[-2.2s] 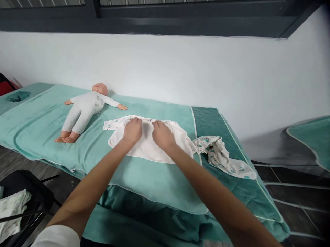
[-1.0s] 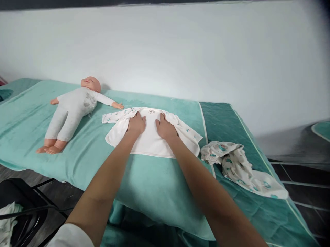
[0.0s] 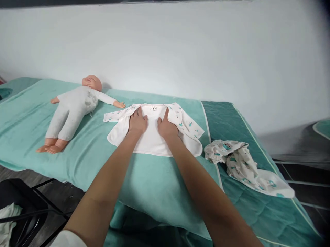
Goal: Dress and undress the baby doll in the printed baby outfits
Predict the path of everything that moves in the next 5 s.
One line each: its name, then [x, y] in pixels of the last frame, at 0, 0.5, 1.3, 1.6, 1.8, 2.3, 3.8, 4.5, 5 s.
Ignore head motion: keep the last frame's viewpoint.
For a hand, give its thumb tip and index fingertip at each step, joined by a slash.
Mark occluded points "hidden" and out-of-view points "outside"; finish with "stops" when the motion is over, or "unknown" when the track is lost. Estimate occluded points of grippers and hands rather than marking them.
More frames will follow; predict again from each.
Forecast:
left hand: [146, 116]/[139, 108] [145, 117]/[138, 112] [138, 152]/[138, 149] [129, 147]/[130, 147] [116, 132]/[114, 128] [116, 122]/[113, 115] [109, 122]/[109, 119] [112, 122]/[112, 119] [112, 122]/[112, 120]

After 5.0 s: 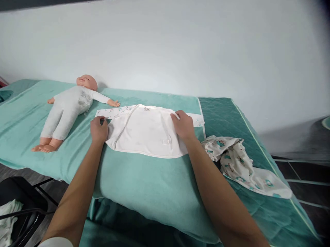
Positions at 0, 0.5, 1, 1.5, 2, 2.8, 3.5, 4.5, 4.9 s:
baby doll: [72, 102] [72, 102] [72, 102] [72, 102] [72, 102] [72, 102] [76, 105] [145, 116] [149, 118]
printed baby shirt: [145, 132] [145, 132] [145, 133] [144, 133] [144, 132] [142, 128] [142, 128] [142, 128] [136, 130]
left hand: [105, 121]/[106, 119] [106, 121]/[107, 119] [122, 119]/[122, 114] [122, 107]/[122, 107] [122, 107]/[122, 110] [103, 148]/[110, 137] [61, 106]/[72, 112] [129, 114]/[136, 119] [127, 119]/[131, 120]
right hand: [172, 115]/[171, 117] [178, 116]/[177, 110] [159, 125]/[162, 117] [156, 126]/[156, 118] [157, 131]/[162, 121] [133, 149]/[135, 135] [81, 87]/[89, 89] [143, 93]/[151, 85] [120, 112]/[122, 105]

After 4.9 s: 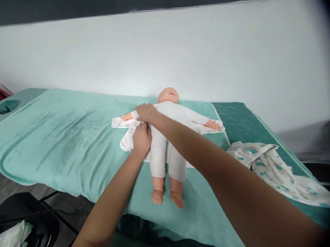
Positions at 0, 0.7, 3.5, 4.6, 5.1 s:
baby doll: [168, 125] [181, 128] [164, 133] [162, 130] [161, 126]
printed baby shirt: [155, 137] hidden [181, 139] hidden [196, 136]
right hand: [137, 119]/[138, 112] [143, 121]/[148, 118] [179, 125]/[180, 115] unknown

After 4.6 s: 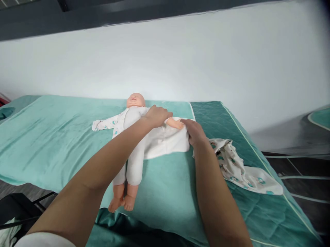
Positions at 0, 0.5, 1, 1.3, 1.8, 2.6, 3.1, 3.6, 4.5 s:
printed baby shirt: hidden [164, 135] [149, 126] [144, 128] [137, 130] [140, 131] [140, 133] [143, 128] [145, 125]
left hand: [161, 120]/[166, 120] [167, 123]/[162, 122] [151, 106]/[150, 110] [148, 117]/[151, 109] [116, 133]/[119, 129] [115, 157]/[116, 156] [110, 144]/[112, 141] [127, 120]/[132, 121] [99, 119]/[100, 117]

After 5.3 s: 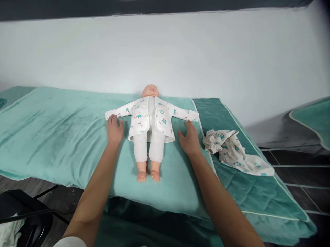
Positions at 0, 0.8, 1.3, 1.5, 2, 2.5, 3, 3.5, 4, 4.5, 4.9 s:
printed baby shirt: [152, 118] [154, 115] [157, 112] stops
printed baby pants: [233, 151] [233, 151] [233, 151] [233, 151] [227, 148] [209, 200] hidden hidden hidden [135, 203] [147, 187]
left hand: [123, 121]/[120, 117] [123, 129]/[125, 135] [123, 134]/[122, 127] [128, 139]/[134, 134] [154, 172]/[158, 163] [157, 172]/[161, 167] unknown
right hand: [179, 131]/[183, 121] [175, 129]/[177, 131] [178, 136]/[187, 132] [177, 144]/[181, 139] [216, 149]/[216, 147] [188, 150]/[179, 146] unknown

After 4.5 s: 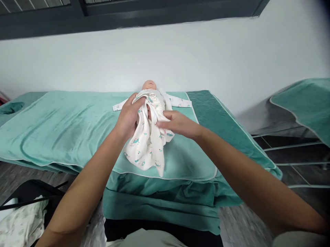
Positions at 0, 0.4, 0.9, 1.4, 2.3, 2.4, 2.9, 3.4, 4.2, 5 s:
printed baby pants: [148, 134] [155, 131] [156, 130] [155, 128] [155, 146] [156, 146] [155, 138] [156, 126] [152, 121] [152, 122]
left hand: [148, 95]/[148, 97] [163, 126]/[162, 123] [160, 125]/[161, 122] [156, 113]/[160, 114] [163, 136]/[162, 137] [164, 135]/[163, 137] [162, 131]/[162, 129] [153, 114]/[154, 112] [152, 111]/[149, 115] [152, 116]/[151, 117]
right hand: [154, 125]/[157, 126] [164, 103]/[162, 105] [161, 110]/[158, 113] [165, 104]/[159, 108] unknown

